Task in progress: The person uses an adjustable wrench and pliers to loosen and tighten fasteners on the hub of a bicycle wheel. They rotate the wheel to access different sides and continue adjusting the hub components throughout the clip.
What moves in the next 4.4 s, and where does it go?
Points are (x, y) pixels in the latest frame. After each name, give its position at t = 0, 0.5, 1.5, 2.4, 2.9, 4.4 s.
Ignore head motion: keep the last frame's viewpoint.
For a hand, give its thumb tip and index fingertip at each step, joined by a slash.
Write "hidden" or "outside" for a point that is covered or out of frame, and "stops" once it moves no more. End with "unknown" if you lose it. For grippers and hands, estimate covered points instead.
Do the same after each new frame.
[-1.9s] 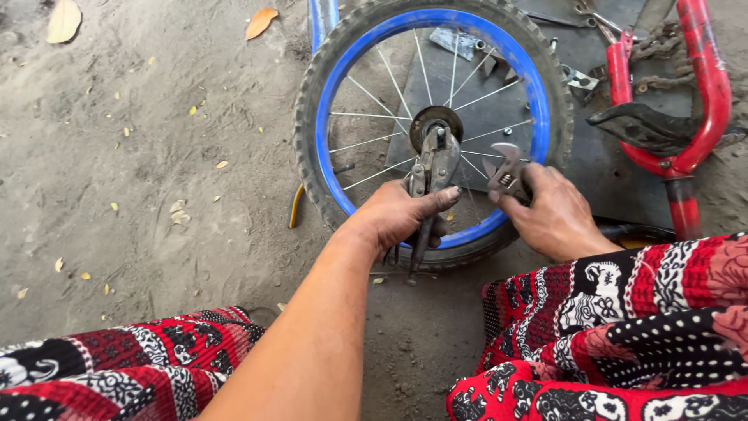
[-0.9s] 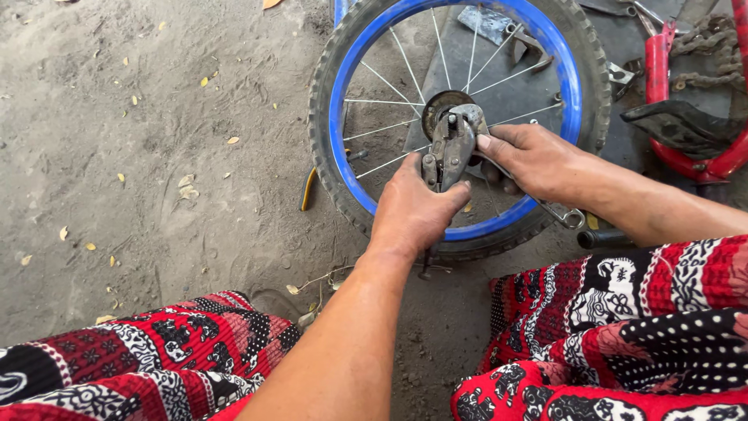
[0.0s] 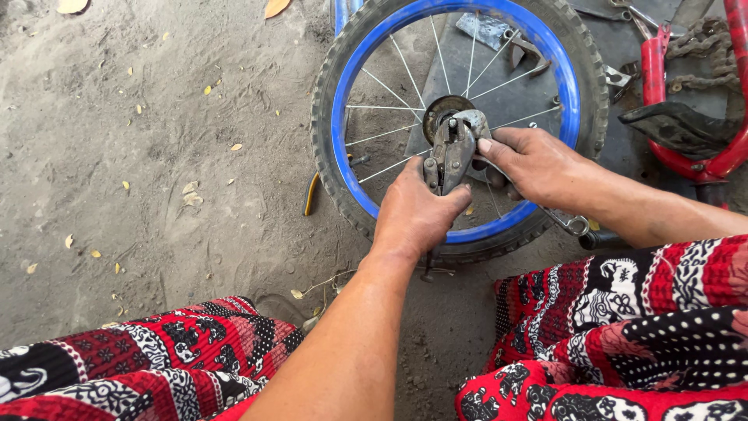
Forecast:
silver adjustable wrench: (520, 174) (519, 175) (522, 164) (517, 163) (522, 123) (517, 177)
left hand: (466, 191)/(438, 169) (467, 194)/(423, 159) (465, 197)/(421, 157) (463, 197)/(418, 155) stops
right hand: (482, 144)/(482, 164) (482, 147)/(481, 169) (485, 140)/(486, 152) (480, 138)/(492, 155) (483, 121)/(492, 119) (483, 145)/(485, 155)

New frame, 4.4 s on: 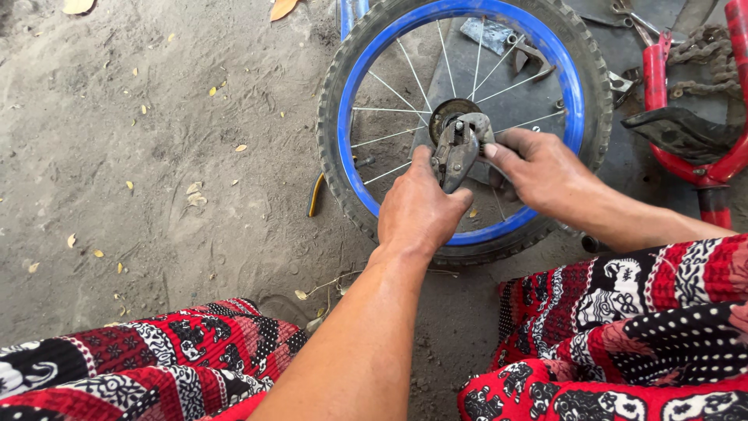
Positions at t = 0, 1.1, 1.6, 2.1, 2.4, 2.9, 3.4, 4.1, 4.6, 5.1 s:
silver adjustable wrench: (520, 179) (530, 180) (525, 178) (523, 179) (520, 174) (518, 174) (522, 176) (626, 152) (581, 183) (610, 207)
gray locking pliers: (448, 179) (454, 181) (458, 184) (456, 180) (463, 185) (465, 185) (462, 184) (466, 181) (522, 175) (522, 175)
bicycle wheel with blue rim: (458, 123) (463, 128) (467, 128) (468, 123) (468, 125) (466, 125) (465, 125) (471, 125) stops
left hand: (465, 198)/(423, 152) (488, 183)/(444, 124) (480, 171)/(450, 136) (483, 168)/(447, 130) (485, 166)/(449, 141) (487, 160)/(450, 138) (486, 158)/(448, 133) (481, 151)/(456, 136) (487, 158)/(461, 151) (629, 198)/(597, 180)
right hand: (487, 147)/(489, 157) (525, 108)/(504, 129) (531, 93)/(477, 135) (526, 97)/(481, 133) (530, 94)/(477, 128) (529, 94)/(480, 128) (524, 97)/(489, 135) (628, 114)/(626, 116) (584, 151)/(582, 145) (606, 209)/(600, 206)

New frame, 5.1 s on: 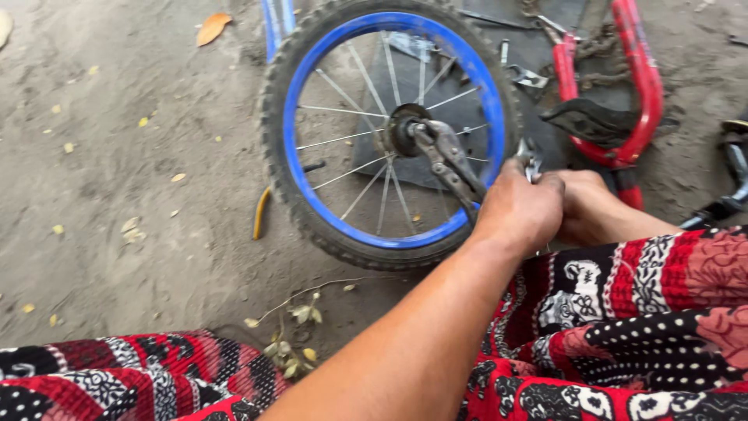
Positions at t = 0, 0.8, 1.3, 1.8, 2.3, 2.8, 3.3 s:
silver adjustable wrench: (534, 181) (546, 170) stops
gray locking pliers: (453, 167) (457, 167) (453, 166) (451, 168) (470, 161) (555, 187) (538, 205)
left hand: (548, 171)/(522, 159) (419, 157)/(405, 165) (446, 168)/(450, 183) (432, 166)/(464, 202) (443, 169)/(463, 210) (538, 176)/(530, 185) (435, 163)/(424, 157)
right hand: (537, 185)/(533, 184) (460, 142)/(461, 156) (469, 158)/(469, 169) (466, 159)/(468, 173) (477, 151)/(475, 162) (576, 178)/(570, 201) (511, 142)/(523, 131)

